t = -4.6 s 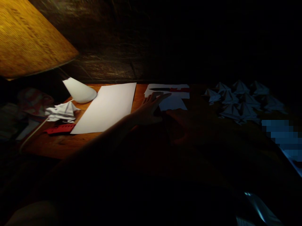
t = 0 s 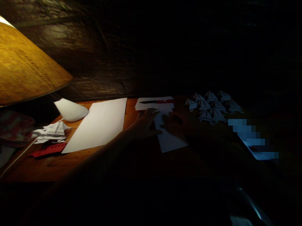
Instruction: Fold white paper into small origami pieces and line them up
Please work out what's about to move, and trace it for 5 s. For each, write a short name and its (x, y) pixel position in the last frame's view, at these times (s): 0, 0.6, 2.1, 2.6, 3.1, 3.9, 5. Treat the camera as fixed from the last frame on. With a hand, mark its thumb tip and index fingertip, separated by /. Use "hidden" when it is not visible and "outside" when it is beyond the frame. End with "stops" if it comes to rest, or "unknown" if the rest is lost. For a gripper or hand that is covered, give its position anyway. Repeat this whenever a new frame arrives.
small white rectangular paper: (170, 131) (169, 129) (167, 112) (167, 112) (165, 115) stops
left hand: (163, 133)/(162, 111) (159, 122)/(155, 110) (156, 112)/(155, 110) (154, 113)/(153, 111) (153, 113)/(150, 112) (156, 113)/(155, 109) (157, 112)/(155, 105)
right hand: (169, 125)/(169, 118) (169, 123)/(170, 112) (172, 112)/(172, 109) (173, 112)/(172, 110) (171, 113)/(173, 113) (173, 111)/(172, 108) (184, 98)/(176, 98)

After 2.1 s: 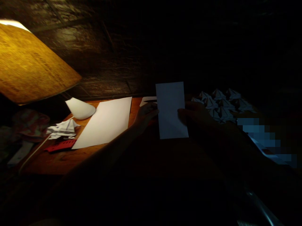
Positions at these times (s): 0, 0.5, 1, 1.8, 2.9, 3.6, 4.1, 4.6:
small white rectangular paper: (172, 110) (171, 111) (170, 114) (171, 110) (169, 112) (172, 109) (177, 107) (171, 117)
left hand: (160, 111)/(159, 109) (159, 112)/(157, 110) (157, 112)/(155, 111) (160, 112)/(159, 107) (162, 111)/(160, 103) (165, 113)/(161, 115) (153, 102)/(153, 106) (171, 121)/(166, 115)
right hand: (177, 110)/(177, 108) (178, 111)/(177, 108) (176, 112)/(178, 112) (177, 110)/(177, 107) (190, 96)/(181, 96) (172, 117)/(176, 108) (180, 104)/(181, 101) (174, 114)/(176, 109)

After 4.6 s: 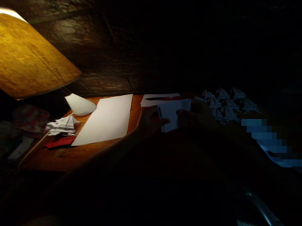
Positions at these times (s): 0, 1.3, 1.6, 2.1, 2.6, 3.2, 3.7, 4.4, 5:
left hand: (173, 120)/(168, 113) (165, 109)/(161, 114) (166, 110)/(162, 113) (165, 110)/(161, 114) (164, 109)/(159, 114) (163, 109)/(160, 114) (163, 110)/(161, 114) (161, 109)/(158, 115) (160, 108)/(158, 114)
right hand: (176, 112)/(178, 107) (177, 110)/(180, 108) (177, 110)/(181, 107) (177, 110)/(181, 109) (178, 109)/(181, 110) (178, 109)/(181, 110) (178, 110)/(181, 110) (180, 106)/(183, 109) (183, 103)/(183, 108)

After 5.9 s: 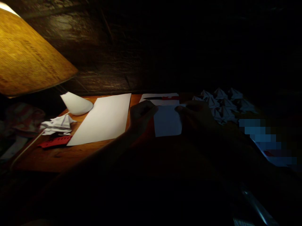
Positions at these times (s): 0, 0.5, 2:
small white rectangular paper: (168, 121) (171, 120) (171, 115)
right hand: (175, 108)/(178, 110) (177, 107)/(184, 110) (177, 106)/(185, 112)

